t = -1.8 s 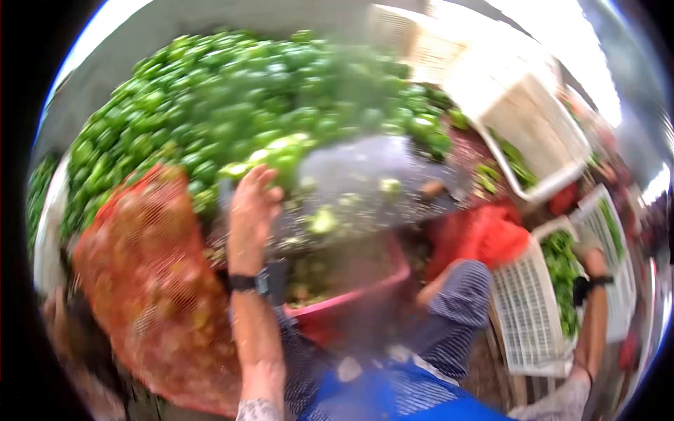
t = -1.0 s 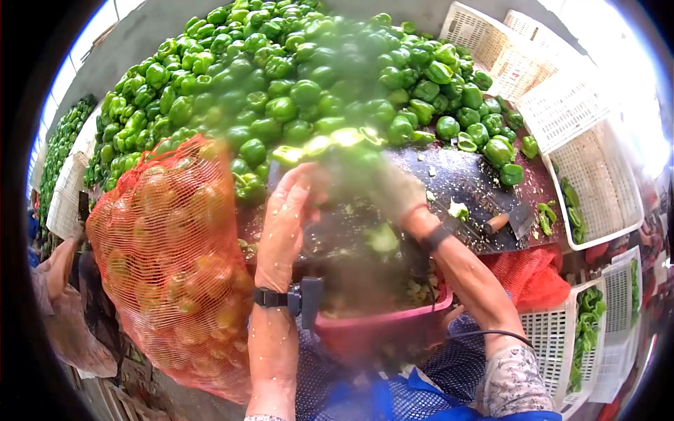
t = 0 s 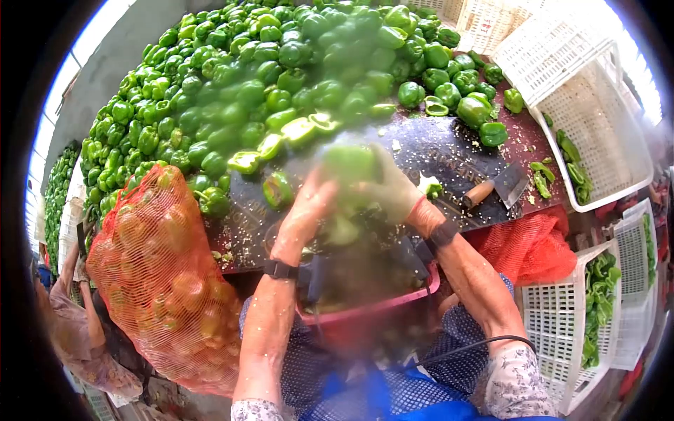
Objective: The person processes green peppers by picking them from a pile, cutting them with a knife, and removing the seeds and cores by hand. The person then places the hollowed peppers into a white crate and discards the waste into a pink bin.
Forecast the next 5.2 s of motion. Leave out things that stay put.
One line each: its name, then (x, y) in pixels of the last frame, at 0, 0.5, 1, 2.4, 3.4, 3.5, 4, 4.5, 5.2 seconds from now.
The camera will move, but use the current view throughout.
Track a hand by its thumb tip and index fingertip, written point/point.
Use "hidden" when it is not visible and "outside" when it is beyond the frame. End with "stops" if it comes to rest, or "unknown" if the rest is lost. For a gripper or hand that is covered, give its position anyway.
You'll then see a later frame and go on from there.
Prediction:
large green pepper, split to a half: (349, 168) (379, 188) (356, 194) (306, 180) (341, 203) (348, 207) (351, 214) (303, 210) (330, 212)
green pepper half: hidden hidden hidden (378, 173) (396, 178) stops
left hand: (335, 175)/(335, 160) (352, 188)/(347, 176) (341, 187)/(329, 170) (288, 164)/(301, 152) (327, 202)/(342, 174) (337, 202)/(351, 181) (343, 217)/(346, 183) (272, 197)/(300, 176) (314, 230)/(304, 194)
right hand: (353, 183)/(356, 157) (389, 191)/(392, 168) (370, 209)/(376, 189) (395, 166)/(386, 149) (340, 220)/(330, 191) (340, 226)/(332, 198) (344, 234)/(345, 219) (389, 229)/(400, 206) (345, 235)/(336, 218)

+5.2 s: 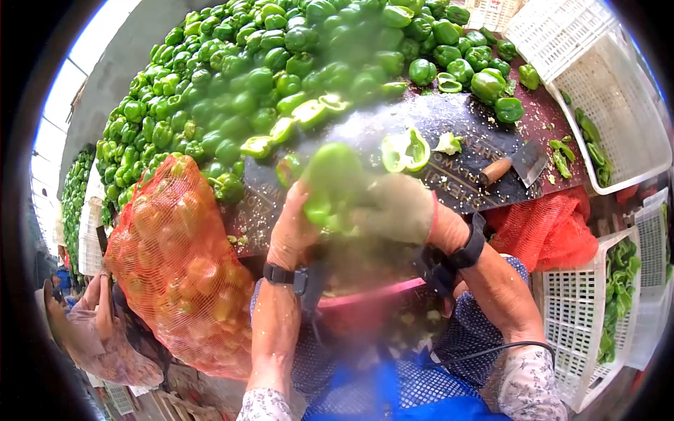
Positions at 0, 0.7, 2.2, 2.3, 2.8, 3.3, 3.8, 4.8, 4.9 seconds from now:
large green pepper, split to a half: (334, 187) (354, 190) (345, 192) (347, 188) (295, 207) (292, 180) (362, 182) hidden hidden
left hand: (324, 209)/(314, 174) (348, 197)/(357, 179) (349, 208)/(340, 156) (355, 201)/(346, 158) (290, 215)/(290, 187) (253, 172)/(291, 156) (301, 183)/(320, 162) (286, 184)/(300, 158) (287, 184)/(302, 159)
right hand: (351, 212)/(343, 194) (363, 188)/(367, 180) (362, 228)/(351, 217) (368, 197)/(361, 192) (375, 201)/(374, 200) (339, 295)/(339, 285) (382, 213)/(365, 158) (638, 217)/(644, 187) (498, 164)/(500, 135)

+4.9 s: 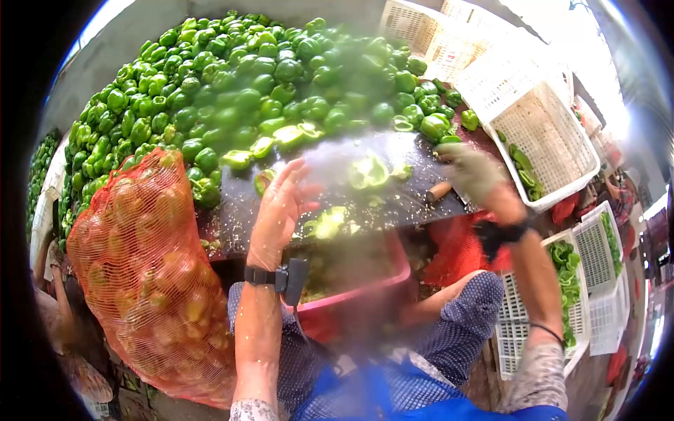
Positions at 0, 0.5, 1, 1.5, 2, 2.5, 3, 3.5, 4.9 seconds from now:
green pepper half: (369, 172) (332, 176) (338, 190) (306, 180) (327, 190) (318, 190) (344, 201) (333, 187) hidden
left hand: (294, 176)/(302, 161) (311, 171)/(316, 162) (349, 211)/(328, 165) (309, 193)/(310, 171) (327, 187)/(328, 170) (319, 191)/(314, 171) (314, 187)/(334, 192) (339, 186)/(337, 173) (330, 220)/(328, 201)
right hand: (445, 172)/(446, 154) (345, 194)/(349, 185) (342, 191)/(332, 192) (345, 218)/(338, 208) (333, 203)/(338, 201) (348, 209)/(341, 201) (329, 237)/(333, 238) (350, 205)/(340, 194) (514, 204)/(520, 188)

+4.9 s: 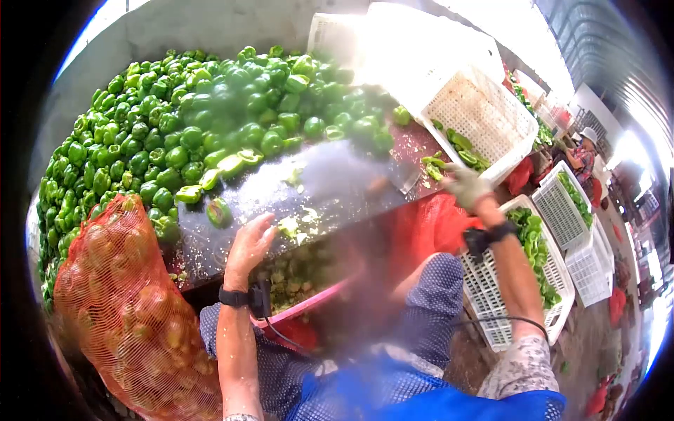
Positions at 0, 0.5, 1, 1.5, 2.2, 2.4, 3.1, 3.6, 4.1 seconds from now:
cleaver with wooden handle: (395, 179) (400, 174) (334, 211) (337, 145) (292, 266) (287, 224) (321, 126) (327, 134) (326, 145)
left hand: (273, 232)/(270, 215) (250, 217)/(247, 201) (239, 221)/(237, 205) (218, 214)/(215, 201) (185, 210)/(183, 199) (206, 208)/(199, 194) (264, 152)/(263, 141) (268, 139)/(260, 128) (247, 114)/(240, 103)
right hand: (446, 180)/(450, 165) (378, 185)/(392, 181) (343, 243)/(338, 234) (343, 186)/(339, 170) (331, 272)/(325, 262) (324, 238)/(313, 228) (330, 149)/(326, 148) (334, 153)/(331, 152) (332, 161)/(330, 163)

